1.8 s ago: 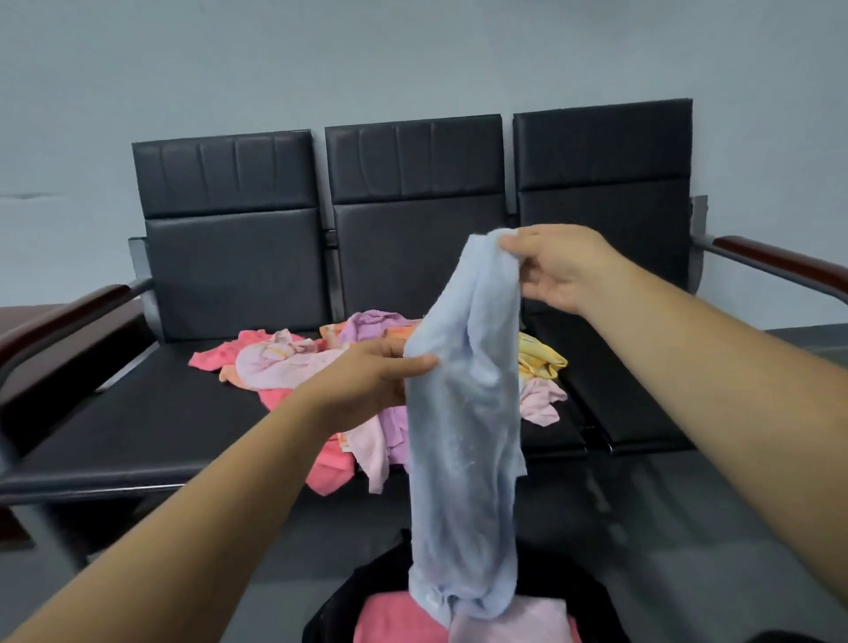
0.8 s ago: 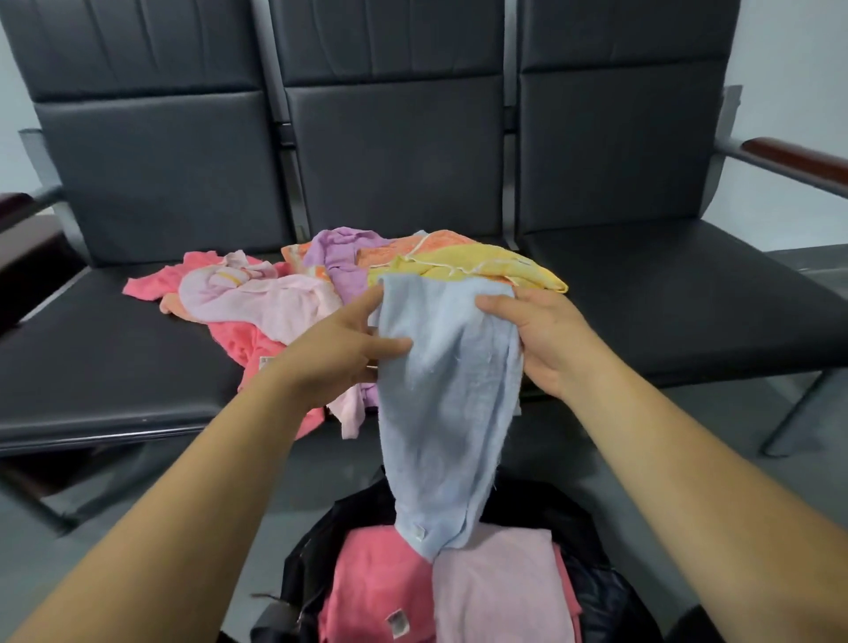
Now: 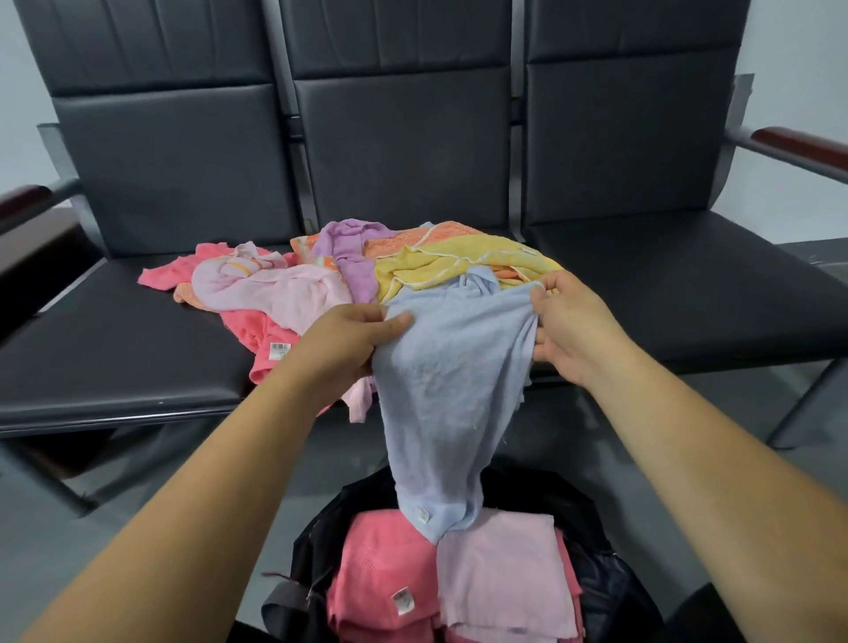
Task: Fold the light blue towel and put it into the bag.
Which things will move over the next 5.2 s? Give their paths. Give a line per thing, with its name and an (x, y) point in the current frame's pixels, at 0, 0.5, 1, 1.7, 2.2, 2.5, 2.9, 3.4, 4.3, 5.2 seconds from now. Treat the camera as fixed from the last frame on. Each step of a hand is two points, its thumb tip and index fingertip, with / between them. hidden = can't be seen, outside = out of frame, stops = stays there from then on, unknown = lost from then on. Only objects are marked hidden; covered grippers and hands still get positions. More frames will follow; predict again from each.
light blue towel: (450, 391) (465, 413) (445, 415) (439, 393) (448, 398) (454, 402) (457, 403) (452, 397) (460, 383) (451, 377)
left hand: (414, 320)/(416, 327) (426, 346)/(426, 358) (430, 374)/(436, 380) (425, 328)/(431, 299) (413, 326)/(410, 338) (421, 336)/(430, 316) (417, 310)/(426, 319) (405, 306)/(410, 307) (402, 306)/(395, 312) (409, 285)/(409, 296)
right hand: (529, 292)/(519, 295) (476, 323)/(473, 330) (503, 290)/(484, 296) (486, 346)/(478, 317) (487, 318)/(482, 309) (491, 308)/(474, 295) (504, 315)/(506, 310) (507, 313)/(506, 304) (509, 307)/(513, 296) (479, 315)/(483, 307)

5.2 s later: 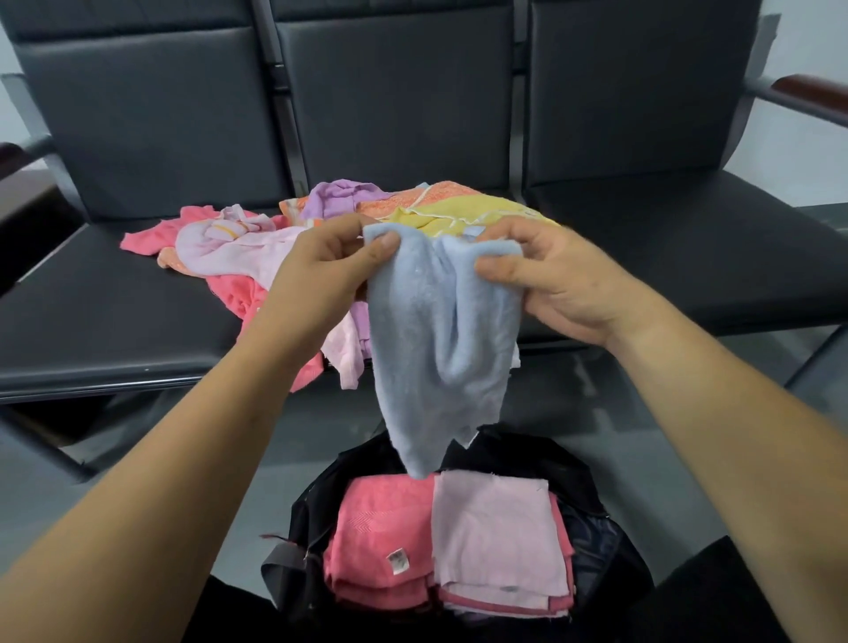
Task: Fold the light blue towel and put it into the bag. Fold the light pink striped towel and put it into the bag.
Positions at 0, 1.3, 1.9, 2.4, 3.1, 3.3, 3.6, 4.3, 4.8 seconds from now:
light blue towel: (441, 338) (465, 351) (440, 313) (447, 318) (457, 299) (471, 353) (492, 486) (508, 518) (508, 518)
light pink striped towel: (245, 252) (245, 252) (245, 252) (245, 252) (245, 252) (245, 252) (245, 252) (245, 252) (261, 236)
left hand: (396, 238)/(397, 252) (409, 302)/(423, 287) (376, 257)/(407, 235) (381, 287)/(394, 265) (402, 282)/(397, 237) (424, 356)/(416, 304) (453, 481)/(459, 446) (369, 311)/(376, 307) (300, 305)/(290, 323)
right hand: (471, 271)/(475, 262) (481, 275)/(469, 273) (503, 248)/(483, 241) (498, 277)/(484, 267) (492, 281)/(501, 226) (506, 359)/(505, 302) (533, 495)/(534, 459) (457, 304)/(458, 303) (305, 287)/(337, 288)

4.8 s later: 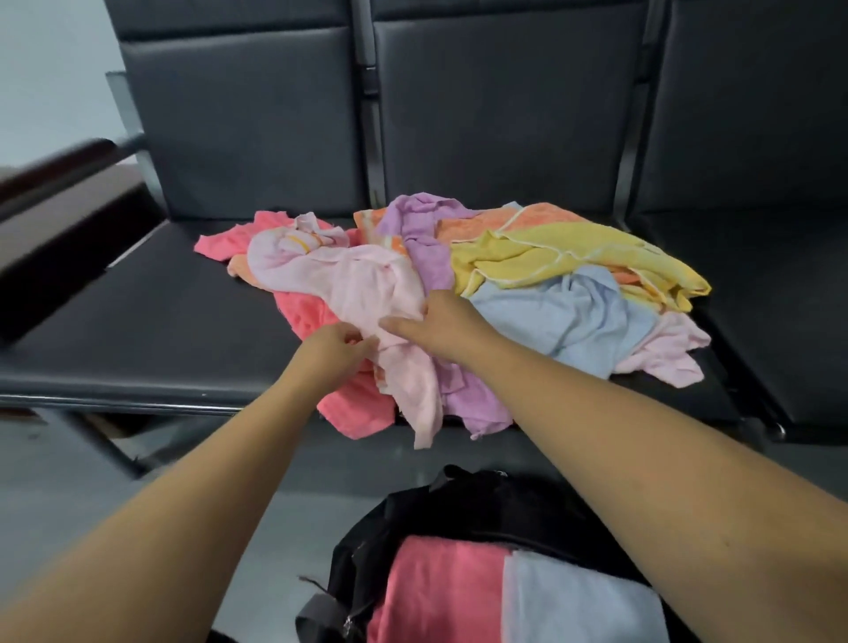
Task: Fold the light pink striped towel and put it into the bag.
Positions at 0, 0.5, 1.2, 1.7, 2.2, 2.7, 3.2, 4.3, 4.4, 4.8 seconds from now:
light pink striped towel: (364, 292) (340, 292) hidden hidden hidden hidden hidden hidden hidden hidden
left hand: (373, 340)/(360, 360) (358, 293)/(361, 312) (559, 414)/(518, 405) unknown
right hand: (383, 323)/(419, 328) (476, 226)/(449, 222) (752, 219)/(714, 221) unknown

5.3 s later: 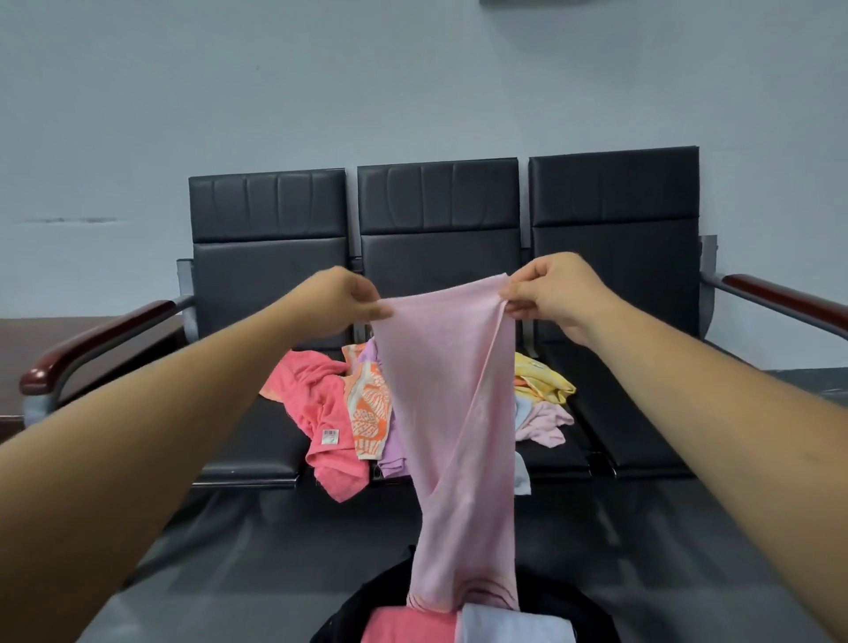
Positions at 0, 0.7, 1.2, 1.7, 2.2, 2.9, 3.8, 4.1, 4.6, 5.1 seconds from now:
light pink striped towel: (457, 431) (453, 415) (446, 452) (469, 440) (477, 464) (462, 459) (463, 458) (469, 464) (455, 440) (462, 448)
left hand: (393, 309)/(376, 319) (395, 250)/(392, 247) (432, 292)/(436, 299) (456, 447)/(456, 432) (451, 445)/(459, 442) (416, 369)/(429, 371) (442, 401)/(451, 392) (424, 397)/(428, 405) (419, 382)/(425, 379) (415, 382)/(420, 381)
right hand: (503, 294)/(504, 290) (511, 269)/(506, 257) (446, 333)/(435, 334) (483, 294)/(476, 291) (508, 349)/(503, 345) (468, 417)/(457, 419) (474, 400)/(463, 395) (488, 406)/(487, 400) (503, 382)/(497, 376) (507, 380)/(501, 377)

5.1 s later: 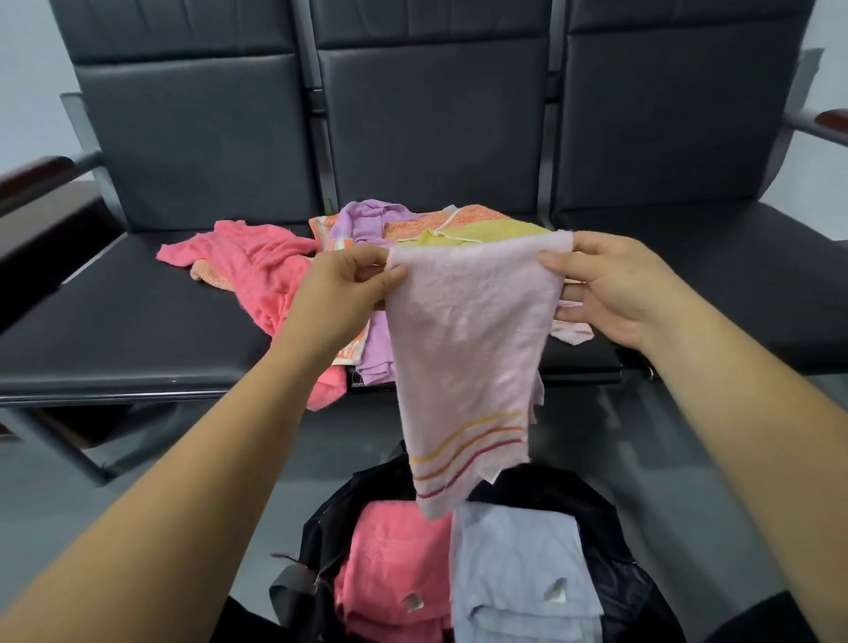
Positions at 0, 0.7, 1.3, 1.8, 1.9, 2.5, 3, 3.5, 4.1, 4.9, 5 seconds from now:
light pink striped towel: (469, 361) (470, 342) (452, 299) (492, 384) (482, 380) (469, 376) (459, 348) (468, 375) (438, 370) (381, 585) (376, 594)
left hand: (399, 269)/(408, 267) (394, 247)/(400, 239) (378, 214)/(371, 176) (422, 285)/(417, 289) (434, 291)/(427, 292) (415, 293)/(417, 292) (415, 286)/(423, 295) (412, 321)/(419, 290) (388, 317)/(391, 314) (364, 495)/(362, 503) (356, 498)/(352, 496)
right hand: (539, 262)/(530, 259) (541, 248)/(537, 242) (532, 226)/(525, 185) (505, 294)/(502, 283) (508, 293)/(504, 289) (510, 290)/(523, 280) (500, 297)/(512, 297) (506, 280)/(488, 268) (492, 346)/(492, 322) (436, 552)/(441, 546) (430, 542)/(433, 540)

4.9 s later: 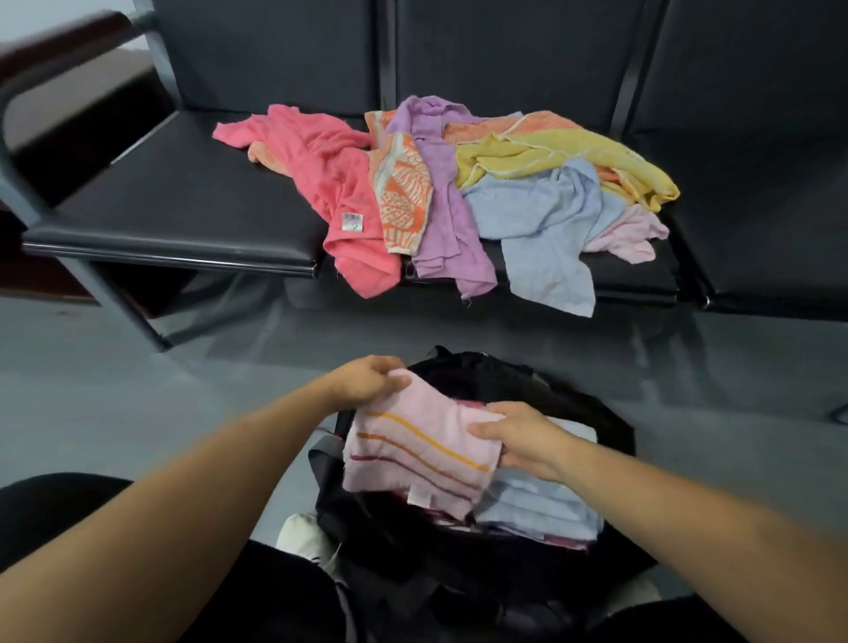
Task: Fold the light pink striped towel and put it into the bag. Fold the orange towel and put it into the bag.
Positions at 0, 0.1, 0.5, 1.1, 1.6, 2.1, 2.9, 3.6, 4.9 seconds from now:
orange patterned towel: (401, 192) (401, 192) (401, 192) (401, 192) (401, 192) (401, 192) (408, 112) (570, 118) (587, 271)
left hand: (408, 375)/(405, 383) (399, 379)/(394, 379) (396, 398)/(384, 386) (390, 419)/(386, 417) (424, 289)/(420, 293) (382, 224)/(359, 224) (367, 162)/(357, 187) (459, 159)/(458, 183) outside
right hand: (468, 431)/(472, 429) (463, 424)/(466, 422) (477, 403)/(481, 405) (472, 413)/(470, 400) (447, 282)/(445, 283) (443, 197)/(457, 210) (433, 61)/(455, 63) (722, 10)/(677, 25) outside

